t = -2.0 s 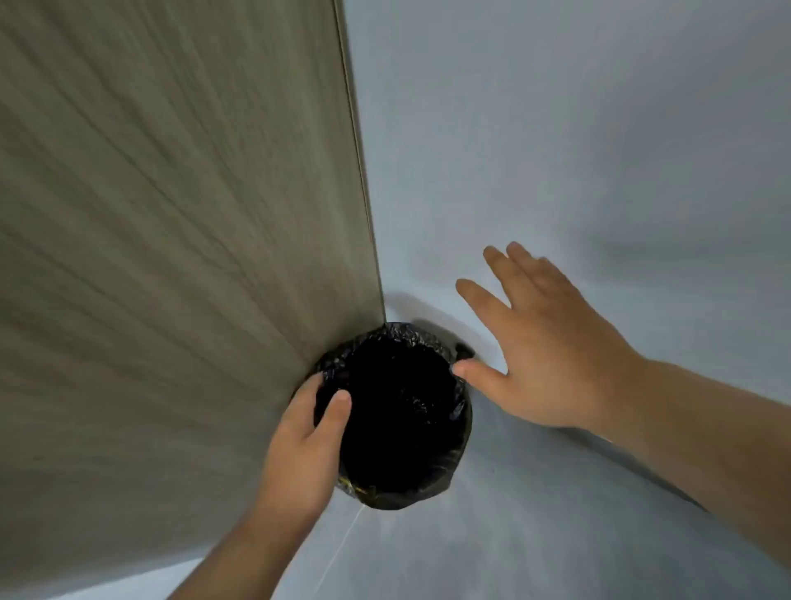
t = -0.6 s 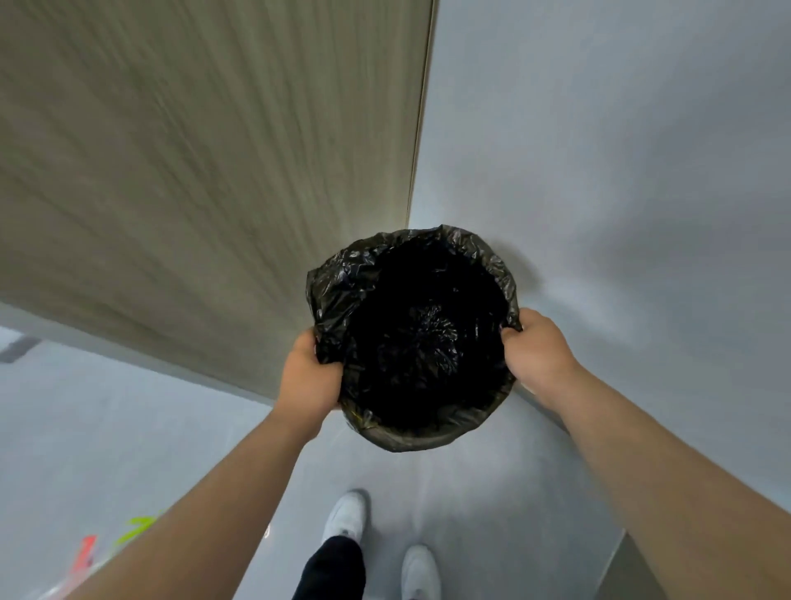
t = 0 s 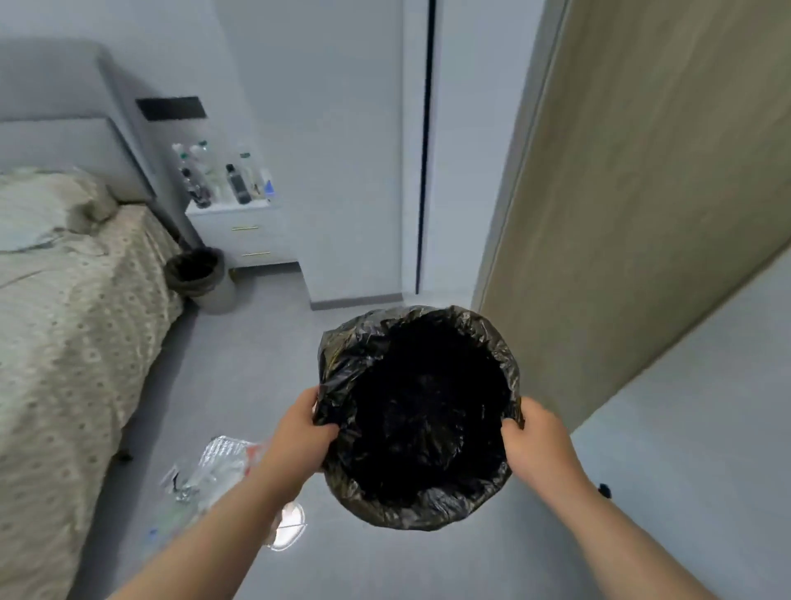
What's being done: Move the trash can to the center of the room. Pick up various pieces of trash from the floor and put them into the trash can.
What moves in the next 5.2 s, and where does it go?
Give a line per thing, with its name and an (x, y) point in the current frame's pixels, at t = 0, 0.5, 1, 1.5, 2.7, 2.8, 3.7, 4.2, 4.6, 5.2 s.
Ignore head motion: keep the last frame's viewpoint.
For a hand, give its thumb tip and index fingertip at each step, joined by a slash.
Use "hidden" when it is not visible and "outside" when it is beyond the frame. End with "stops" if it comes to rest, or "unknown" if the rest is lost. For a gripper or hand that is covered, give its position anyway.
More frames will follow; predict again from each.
trash can with black liner and hexagon pattern: (418, 417) (127, 385) (73, 352) (19, 316) (232, 397) (238, 402) (340, 475) (345, 474) stops
left hand: (334, 435)/(345, 394) (6, 443)/(14, 396) outside outside (191, 405)/(200, 388) (197, 410)/(206, 393) (306, 458)/(313, 453) (310, 457)/(317, 450) (224, 431)/(228, 437) (212, 492)/(207, 476)
right hand: (512, 424)/(515, 436) (221, 349)/(215, 354) (147, 315)/(151, 315) (93, 289)/(86, 287) (268, 396)/(264, 399) (272, 404)/(269, 407) (371, 498)/(366, 497) (374, 491)/(379, 490) (299, 436)/(310, 426) (240, 476)/(251, 473)

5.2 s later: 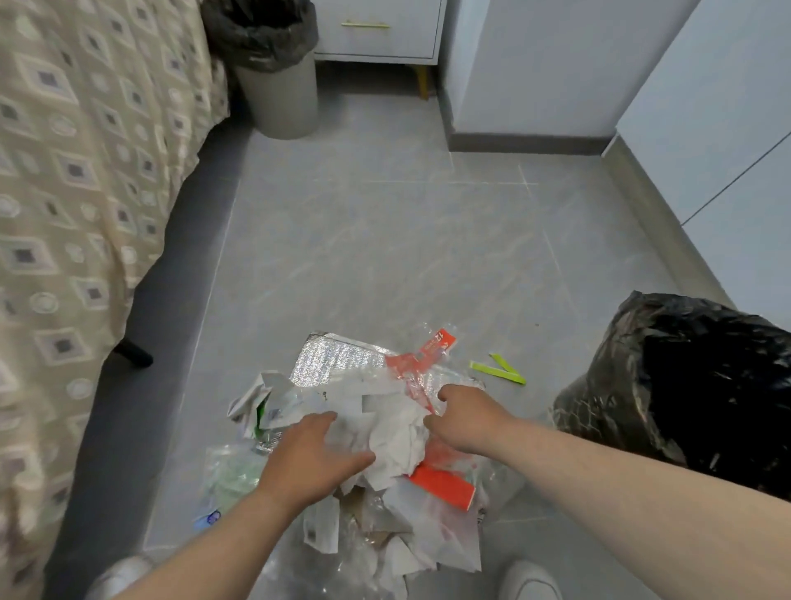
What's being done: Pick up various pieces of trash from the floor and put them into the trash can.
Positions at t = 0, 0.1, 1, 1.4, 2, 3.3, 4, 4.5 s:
crumpled white tissue: (395, 439) (393, 438) (426, 396) (620, 268) outside (671, 422) stops
small clear plastic bag: (346, 427) (346, 427) (300, 387) (447, 287) (775, 363) hidden hidden hidden
large clear plastic bag: (501, 440) (501, 440) (501, 440) (501, 440) (501, 440) (501, 440) (501, 440) (455, 418)
left hand: (372, 448)/(335, 408) (377, 456)/(343, 409) (291, 391)/(300, 382) (457, 308)/(443, 288) (724, 367)/(719, 353) (706, 417)/(679, 336) (390, 434)/(330, 388) (356, 435)/(334, 408)
right hand: (429, 415)/(440, 407) (414, 418)/(435, 418) (448, 401)/(439, 398) (633, 302)/(602, 271) outside (706, 351)/(691, 334) (515, 368)/(540, 378) (446, 389)/(499, 388)

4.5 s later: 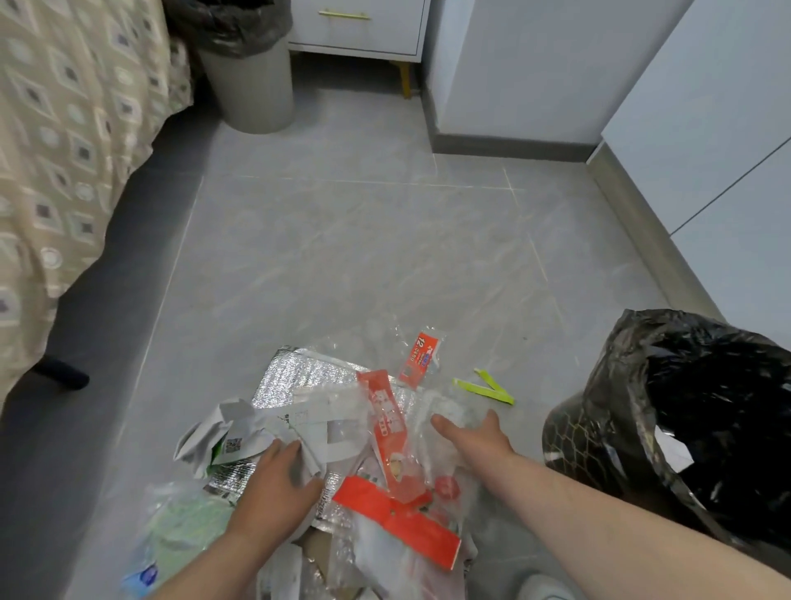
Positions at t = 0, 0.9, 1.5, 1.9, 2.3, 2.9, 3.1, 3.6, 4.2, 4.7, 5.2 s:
white and green bag with handles: (253, 439) (223, 440) (250, 396) outside outside outside outside hidden hidden hidden hidden
large clear plastic bag: (439, 445) (466, 429) (583, 284) outside outside outside outside (666, 416) (665, 452) (699, 445) (699, 445)
left hand: (326, 470)/(302, 436) (273, 464)/(265, 495) (242, 427)/(224, 470) (731, 270)/(728, 321) outside (769, 506)/(686, 380) outside/(662, 380) outside/(644, 371) (734, 495)/(682, 373) (332, 418)/(305, 388) (322, 430)/(272, 405)
right hand: (429, 413)/(487, 409) (499, 409)/(498, 402) (739, 280)/(753, 263) outside outside outside outside (676, 466)/(679, 388) (678, 406)/(682, 368) (494, 356)/(489, 326) (407, 504)/(442, 482)

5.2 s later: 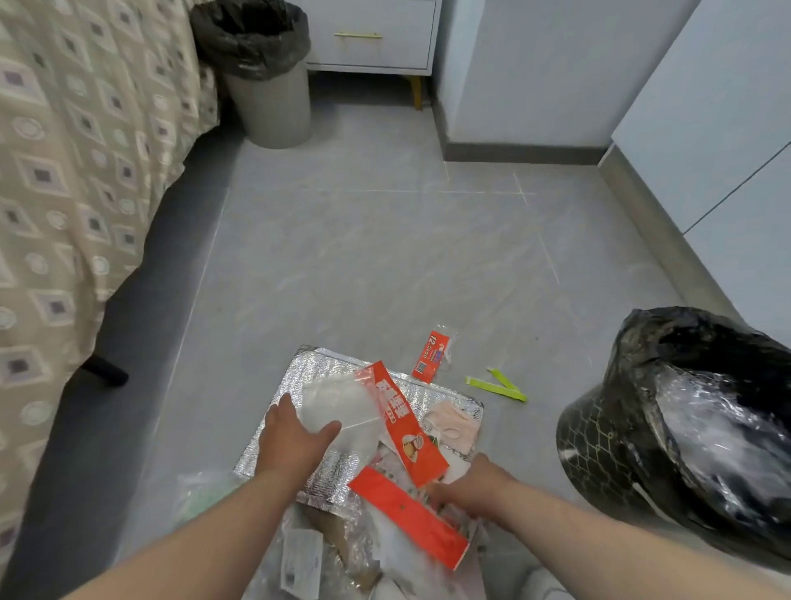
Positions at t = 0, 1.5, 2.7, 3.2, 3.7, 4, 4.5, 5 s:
frosted plastic pouch: (340, 411) (331, 397) outside outside outside outside hidden hidden
long red wrapper: (405, 423) (380, 364) outside outside (671, 395) (647, 420) (707, 382) (707, 382)
small red wrapper: (431, 354) (431, 354) (431, 354) (431, 354) (431, 354) (431, 354) (431, 354) (395, 347)
left hand: (339, 423)/(292, 400) (318, 423)/(298, 414) outside (733, 469)/(672, 394) (722, 486)/(666, 370) (715, 485)/(657, 371) (528, 437)/(505, 411) (420, 384)/(413, 352)
right hand: (420, 492)/(454, 475) (408, 399)/(407, 402) outside outside (681, 454)/(693, 386) (666, 491)/(692, 444) (657, 355)/(628, 320) (484, 407)/(475, 379)

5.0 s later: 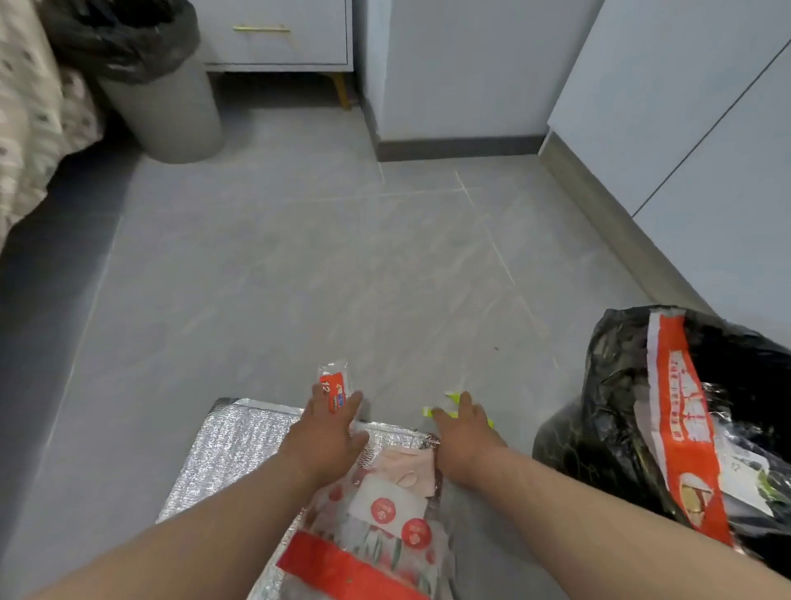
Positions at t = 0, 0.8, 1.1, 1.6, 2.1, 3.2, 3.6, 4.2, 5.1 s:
small red wrapper: (332, 387) (366, 395) (599, 356) (764, 482) (701, 491) stops
lime green strip: (455, 408) (461, 379) (690, 347) outside (735, 433) stops
plastic package with red band: (358, 567) (358, 567) hidden hidden hidden (384, 582) (407, 573) (427, 489) outside
left hand: (367, 430)/(357, 388) (366, 373)/(376, 356) (692, 502)/(697, 431) outside outside/(643, 387) (338, 569)/(311, 581) (332, 594)/(330, 585) outside outside
right hand: (447, 447)/(434, 410) (478, 400)/(475, 414) (773, 390)/outside outside (713, 520)/(666, 462) (405, 559)/(428, 559) (433, 554)/(432, 546) (458, 472)/(444, 465) outside

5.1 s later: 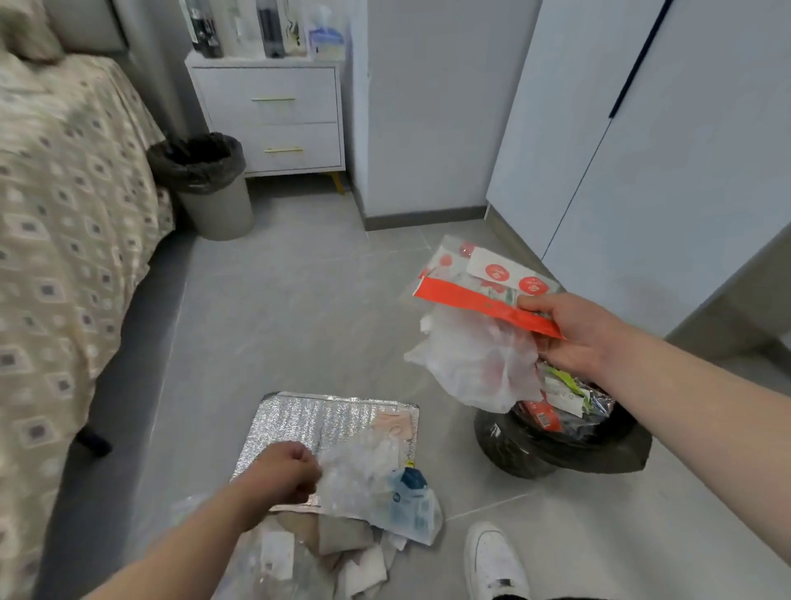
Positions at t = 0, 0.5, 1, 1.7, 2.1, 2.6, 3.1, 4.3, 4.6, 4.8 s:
plastic package with red band: (486, 312) (599, 285) (673, 290) (531, 388) (522, 395) (555, 406) stops
clear plastic scrap: (358, 468) (461, 330) (584, 372) hidden hidden hidden hidden hidden hidden hidden
blue and white wrapper: (410, 505) (410, 505) (410, 505) (410, 505) (410, 505) (410, 505) (395, 506) (412, 403) (517, 347) (622, 329)
small pink wrapper: (393, 427) (393, 427) (393, 427) (393, 427) (393, 427) (393, 427) (393, 427) (337, 355) (394, 345) (500, 368)
left hand: (312, 483)/(309, 480) (427, 342)/(428, 340) (559, 362)/(554, 362) (536, 415)/(508, 346) (526, 406)/(494, 347) (329, 435)/(322, 431) (384, 436)/(393, 405) (329, 368)/(330, 358) (383, 361)/(388, 351) (486, 377)/(486, 366)
right hand: (508, 303)/(500, 304) (628, 290)/(617, 279) (699, 299)/(703, 291) (529, 391)/(525, 378) (518, 380)/(523, 376) (412, 441)/(419, 440) (401, 500)/(405, 458) (425, 400)/(426, 371) (538, 356)/(548, 334) (626, 344)/(635, 332)

